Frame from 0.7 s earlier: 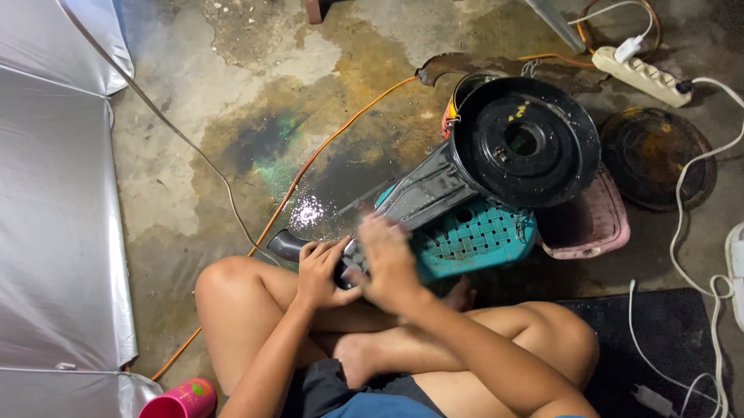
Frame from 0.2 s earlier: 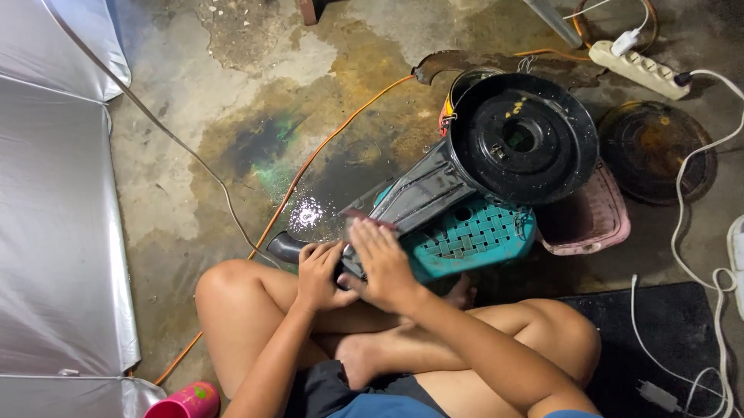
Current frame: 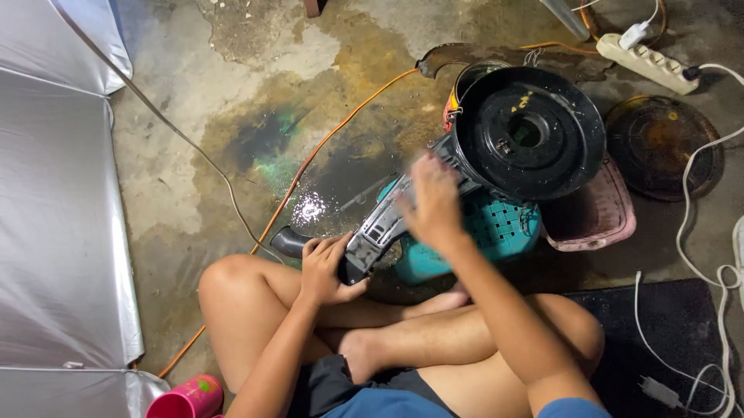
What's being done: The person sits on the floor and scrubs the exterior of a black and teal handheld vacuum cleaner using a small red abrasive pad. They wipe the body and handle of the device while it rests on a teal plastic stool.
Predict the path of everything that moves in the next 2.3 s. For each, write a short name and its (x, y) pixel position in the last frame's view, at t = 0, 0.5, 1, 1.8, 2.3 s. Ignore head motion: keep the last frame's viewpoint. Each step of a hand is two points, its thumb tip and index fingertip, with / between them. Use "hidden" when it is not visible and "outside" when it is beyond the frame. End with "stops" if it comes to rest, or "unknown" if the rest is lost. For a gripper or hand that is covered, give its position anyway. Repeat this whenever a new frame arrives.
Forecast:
small red abrasive pad: (430, 164) (444, 153) (418, 169) (410, 178) (430, 176)
right hand: (394, 192)/(416, 158) (405, 179)/(429, 150) (374, 205)/(402, 167) (379, 214)/(396, 178) (397, 205)/(416, 172)

